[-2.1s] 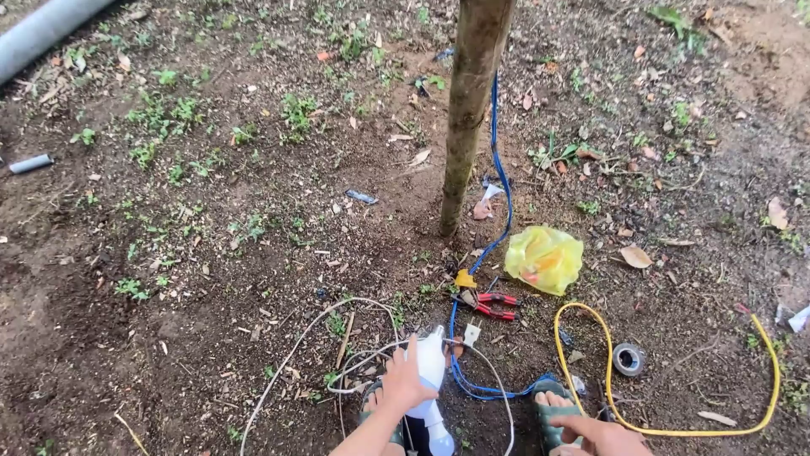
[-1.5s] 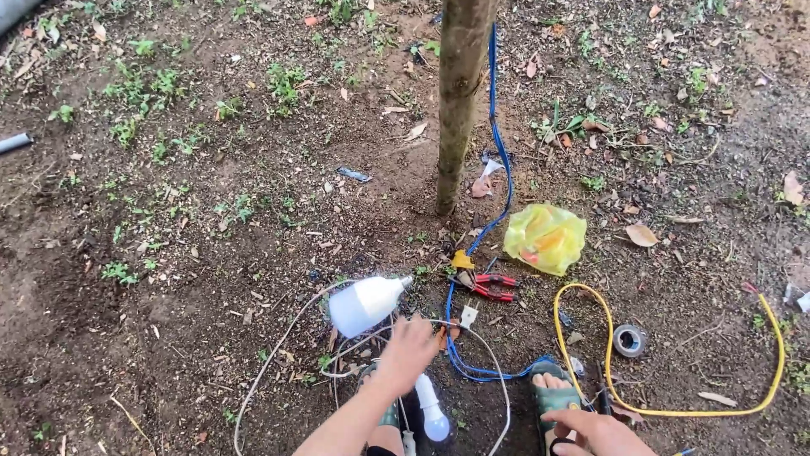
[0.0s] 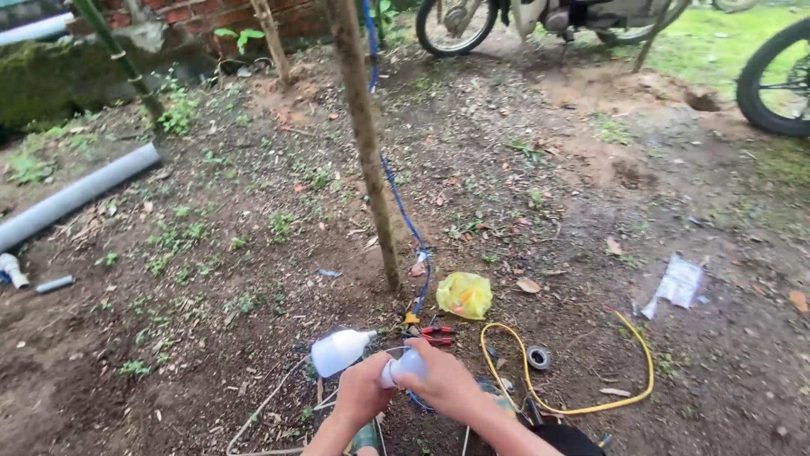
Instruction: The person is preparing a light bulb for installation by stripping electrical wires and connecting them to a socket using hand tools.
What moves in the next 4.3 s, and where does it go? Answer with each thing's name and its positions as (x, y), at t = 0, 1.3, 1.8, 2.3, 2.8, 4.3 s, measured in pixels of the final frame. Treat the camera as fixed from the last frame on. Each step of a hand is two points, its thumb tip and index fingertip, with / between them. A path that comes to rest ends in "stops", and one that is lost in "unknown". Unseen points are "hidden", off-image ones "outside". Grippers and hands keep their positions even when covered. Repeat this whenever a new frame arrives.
small white LED bulb: (410, 367) (441, 383) (444, 380) (447, 367) (450, 342) (485, 314)
white lamp socket body: (389, 374) (407, 382) (409, 391) (417, 382) (425, 377) (388, 336)
black-handled screwdriver: (532, 412) hidden hidden hidden hidden (542, 442)
white electrical cord with plug: (297, 412) hidden (287, 417) (299, 425) (306, 416) (309, 431)
left hand: (391, 383)/(389, 373) (413, 406)/(407, 370) (418, 413)/(410, 376) (422, 375)/(422, 377) (431, 357)/(436, 378) (395, 333)/(394, 326)
right hand: (399, 379)/(407, 343) (448, 381)/(442, 369) (435, 391)/(431, 365) (451, 364)/(439, 355) (458, 368)/(450, 351) (539, 449)/outside

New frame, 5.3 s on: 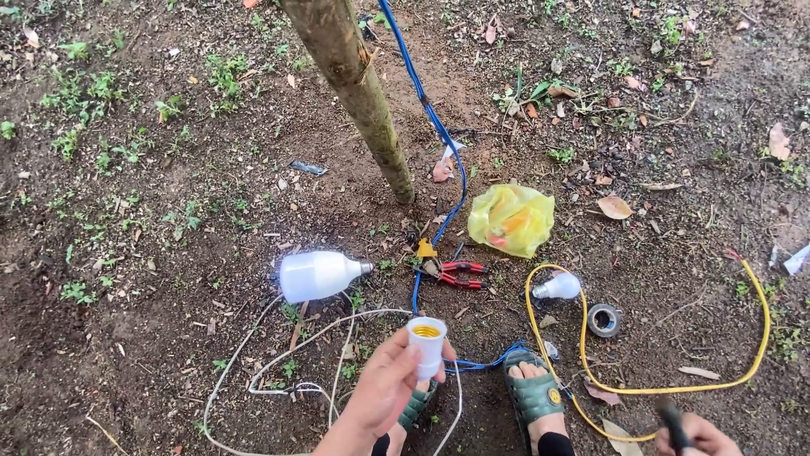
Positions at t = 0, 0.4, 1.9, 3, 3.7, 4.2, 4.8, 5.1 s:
white lamp socket body: (425, 342) (494, 379) (506, 387) (511, 380) (500, 383) (501, 383) (505, 388) (508, 386)
white socket cap: (427, 367) (472, 386) (483, 389) (490, 384) (479, 387) stops
black-handled screwdriver: (673, 427) (579, 401) (530, 374) (529, 365) (521, 369) (518, 368) (521, 370) (525, 368)
left hand: (423, 347)/(441, 332) (501, 403)/(499, 348) (510, 411)/(494, 365) (502, 407)/(496, 366) (503, 404)/(496, 349) (502, 426)/(503, 361) (496, 412)/(501, 360) (505, 411)/(504, 366)
right hand: (677, 440)/(666, 440) (546, 402)/(522, 385) (502, 398)/(513, 366) (503, 381)/(509, 368) (496, 387)/(502, 370) (497, 383)/(501, 366) (499, 392)/(497, 372) (505, 392)/(505, 367)

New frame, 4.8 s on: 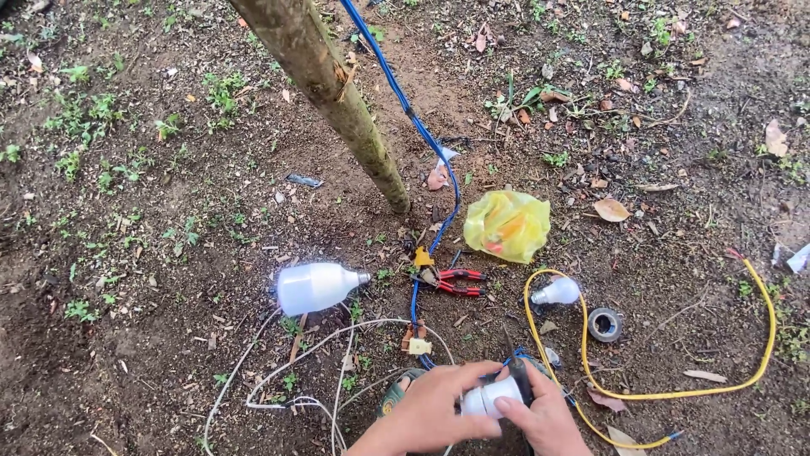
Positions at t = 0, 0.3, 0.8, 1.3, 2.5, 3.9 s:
white lamp socket body: (504, 396) (506, 395) (505, 403) (518, 381) (461, 381) (428, 336)
white socket cap: (473, 403) (476, 402) (469, 434) (462, 391) (336, 399) (336, 399)
black-handled screwdriver: (520, 377) (525, 376) (523, 380) (535, 361) (517, 369) (486, 386)
left hand: (493, 422)/(499, 369) (502, 421)/(500, 375) (482, 426)/(468, 438) (466, 411)/(468, 389) (468, 401)/(476, 349) (428, 331)/(428, 317)
right hand: (498, 401)/(497, 380) (505, 400)/(505, 375) (500, 411)/(500, 388) (513, 382)/(512, 368) (504, 394)/(505, 351) (491, 399)/(476, 384)

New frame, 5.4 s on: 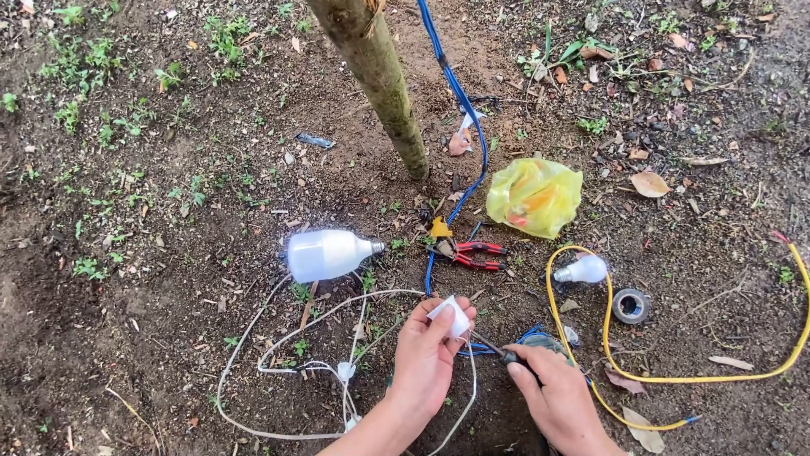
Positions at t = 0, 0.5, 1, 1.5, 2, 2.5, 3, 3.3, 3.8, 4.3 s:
white lamp socket body: (449, 317) (449, 318) (450, 317) (450, 318) (453, 319) (455, 320) (458, 324) (475, 342) (519, 382) (533, 366)
black-handled screwdriver: (511, 358) (496, 369) (496, 370) (495, 389) (493, 398) (492, 400) (494, 399) (560, 372) (547, 372) (557, 385)
left hand: (449, 308)/(445, 304) (450, 309)/(445, 304) (450, 309)/(446, 304) (453, 313)/(449, 305) (456, 314)/(451, 307) (460, 317)/(452, 314) (460, 317)/(456, 317) (487, 339)/(466, 298) (517, 382)/(504, 320) (512, 377)/(504, 387)
right hand: (511, 368)/(507, 347) (504, 372)/(491, 358) (506, 373)/(492, 360) (488, 391)/(488, 397) (489, 383)/(473, 389) (486, 387)/(471, 389) (487, 390)/(475, 381) (518, 390)/(522, 351) (517, 392)/(509, 362) (541, 362)/(524, 351)

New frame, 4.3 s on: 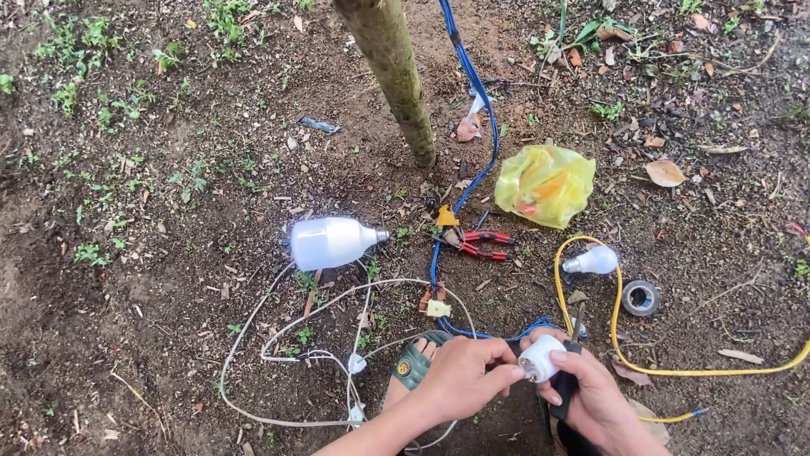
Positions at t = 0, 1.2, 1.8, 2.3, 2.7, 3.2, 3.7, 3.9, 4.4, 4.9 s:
white lamp socket body: (542, 358) (578, 349) (611, 358) (633, 400) (595, 334) (565, 304) (568, 311) stops
white socket cap: (356, 364) (356, 364) (356, 364) (356, 364) (356, 364) (359, 364) (370, 346) (404, 361) (477, 324) (647, 308)
black-handled screwdriver: (566, 377) (586, 386) (628, 404) (667, 455) (622, 358) (587, 323) (474, 359) (461, 362) (508, 329) (655, 333)
white electrical cord with plug: (329, 336) (331, 330) (347, 322) (361, 292) (369, 308) (363, 320) (358, 317) (367, 327) (389, 324) (370, 327)
left hand: (520, 369)/(512, 378) (525, 367)/(529, 357) (372, 388)/(369, 360) (384, 420)/(388, 404) (368, 383)/(366, 371) (360, 371)/(352, 339) (388, 354)/(374, 334) (420, 368)/(417, 346) (408, 356)/(415, 342) (302, 379)/(307, 370)
right hand: (550, 354)/(532, 343) (592, 326)/(559, 334) (628, 346)/(598, 336) (650, 395)/(617, 373) (597, 320)/(598, 323) (558, 317)/(562, 299) (458, 366)/(453, 353) (436, 378)/(443, 352) (475, 332)/(479, 317) (635, 303)/(644, 292)

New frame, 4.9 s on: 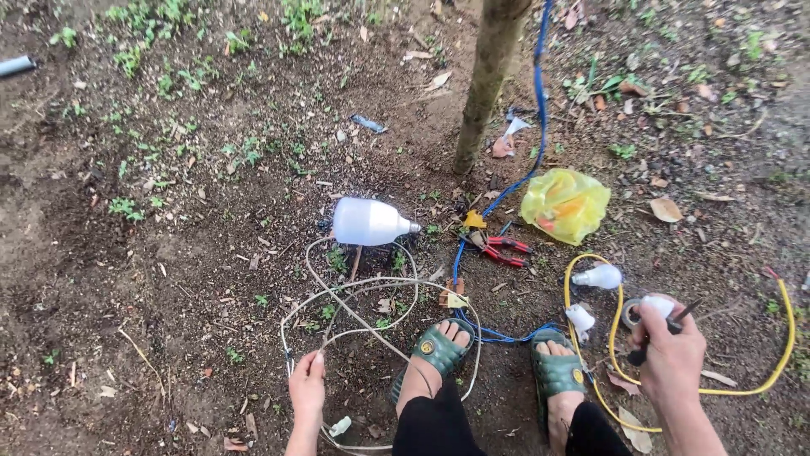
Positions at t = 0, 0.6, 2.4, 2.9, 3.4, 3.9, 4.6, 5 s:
white socket cap: (656, 308) (556, 431) (653, 355) (538, 325) (499, 328) (524, 295) (559, 226) (559, 226)
black-handled screwdriver: (658, 333) (550, 423) hidden hidden (538, 337) (552, 346) (552, 357) (557, 358)
white electrical cord with plug: (367, 332) (223, 330) (276, 368) (272, 361) stops
left hand: (320, 358)/(323, 352) (168, 424)/(179, 425) (214, 452)/(207, 435) (404, 389)/(415, 382) (477, 325)/(480, 327) (492, 304)/(493, 306) (442, 277)/(440, 272) (446, 289)/(443, 282)
right hand: (643, 307)/(650, 299) (536, 389)/(540, 372) (628, 329)/(634, 300) (515, 325)/(517, 297) (524, 344)/(519, 327) (536, 351)/(531, 341) (538, 365)/(533, 355) (541, 364)/(535, 355)

